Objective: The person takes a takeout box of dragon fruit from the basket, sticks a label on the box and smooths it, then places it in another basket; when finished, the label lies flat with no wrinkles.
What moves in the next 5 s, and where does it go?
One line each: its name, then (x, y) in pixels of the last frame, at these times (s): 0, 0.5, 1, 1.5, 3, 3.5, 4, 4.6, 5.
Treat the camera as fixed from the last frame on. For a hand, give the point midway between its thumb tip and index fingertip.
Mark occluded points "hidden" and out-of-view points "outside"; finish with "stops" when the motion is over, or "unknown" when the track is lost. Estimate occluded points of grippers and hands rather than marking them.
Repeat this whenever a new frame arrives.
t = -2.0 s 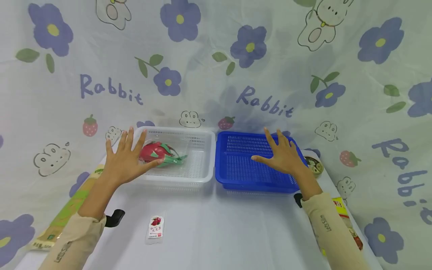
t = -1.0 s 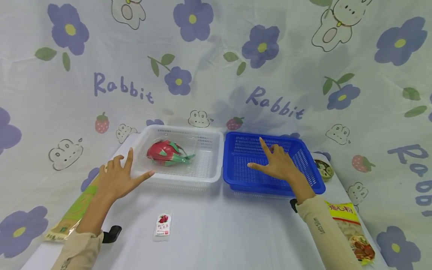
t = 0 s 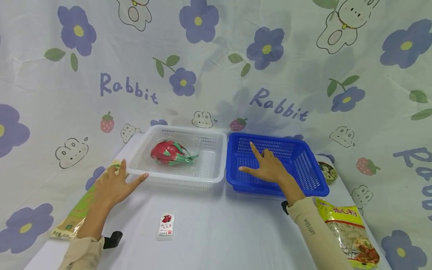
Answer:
right hand: (243, 157) (235, 159) (222, 158) (213, 156) (190, 159) (190, 158) (190, 159) (187, 158) (187, 155)

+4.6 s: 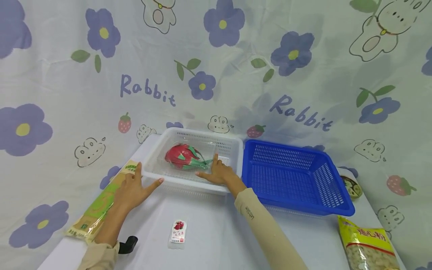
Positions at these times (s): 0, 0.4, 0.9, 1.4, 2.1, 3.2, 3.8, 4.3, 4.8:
clear plastic takeout box with dragon fruit: (186, 156) (187, 155) (187, 154) (187, 153) (190, 153) (195, 151) stops
left hand: (143, 173) (143, 174) (143, 174) (143, 174) (143, 174) (158, 155) (167, 154) stops
right hand: (202, 163) (202, 160) (203, 151) (205, 148) (212, 150) (221, 148) (223, 148) (218, 153) (218, 156)

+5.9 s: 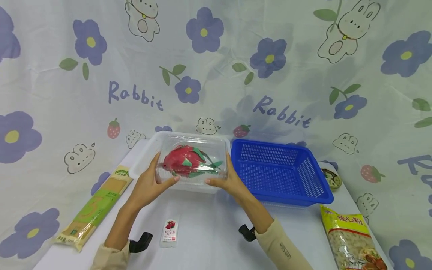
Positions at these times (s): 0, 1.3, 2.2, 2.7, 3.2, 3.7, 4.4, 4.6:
clear plastic takeout box with dragon fruit: (192, 160) (205, 180) (212, 193) (213, 198) (213, 203) (214, 209) (213, 214) (213, 215)
left hand: (163, 166) (173, 188) (181, 201) (181, 207) (183, 213) (183, 217) (183, 221) (183, 222)
right hand: (211, 164) (229, 187) (238, 204) (239, 210) (240, 215) (240, 219) (239, 224) (238, 225)

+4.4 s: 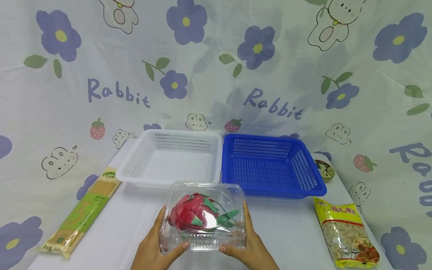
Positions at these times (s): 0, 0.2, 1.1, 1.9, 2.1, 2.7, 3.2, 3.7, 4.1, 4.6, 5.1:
white dragon fruit sticker label: (161, 230) (161, 230) (161, 230) (161, 230) (161, 230) (161, 230) (161, 230) (161, 230) (161, 230) (161, 231) (154, 221)
left hand: (172, 224) (173, 225) (172, 230) (172, 231) (172, 231) (176, 231) (179, 229) (180, 231) (149, 234) (152, 250) (150, 237)
right hand: (230, 224) (230, 225) (229, 228) (228, 229) (228, 229) (231, 227) (232, 228) (233, 230) (240, 230) (240, 229) (240, 223)

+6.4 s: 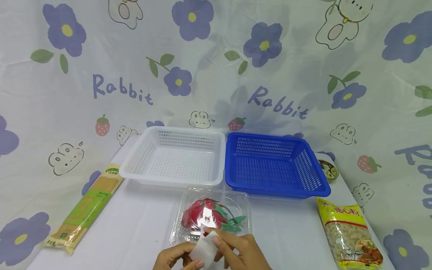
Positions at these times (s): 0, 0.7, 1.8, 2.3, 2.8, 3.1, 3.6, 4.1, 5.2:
white dragon fruit sticker label: (205, 237) (216, 209) (213, 214) stops
translucent white label backing paper: (204, 253) (154, 218) hidden hidden hidden hidden hidden hidden hidden
left hand: (196, 260) (149, 227) (147, 239) (157, 224) (176, 217) (181, 220) (183, 222) (185, 226) (185, 227)
right hand: (207, 238) (213, 212) (206, 217) (217, 217) (242, 226) (242, 234) (239, 236) stops

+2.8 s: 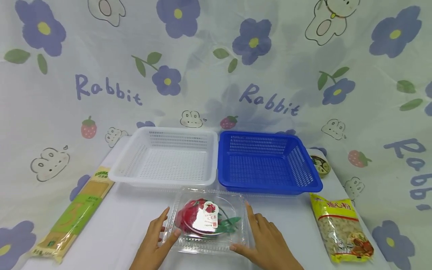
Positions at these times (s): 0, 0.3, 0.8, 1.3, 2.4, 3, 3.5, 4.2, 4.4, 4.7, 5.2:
clear plastic takeout box with dragon fruit: (207, 219) (208, 219) (207, 219) (207, 220) (206, 220) (206, 220) (205, 224) (205, 223) (205, 224) (206, 224) (203, 228)
white dragon fruit sticker label: (210, 214) (210, 215) (210, 215) (210, 215) (209, 217) (210, 216) (209, 220) (209, 219) (209, 219) (209, 220) (207, 223)
left hand: (169, 220) (174, 222) (176, 224) (179, 228) (178, 229) (178, 230) (177, 233) (177, 231) (176, 232) (176, 232) (173, 238)
right hand: (236, 226) (236, 234) (233, 236) (233, 235) (233, 235) (234, 235) (235, 238) (234, 237) (235, 238) (236, 238) (233, 242)

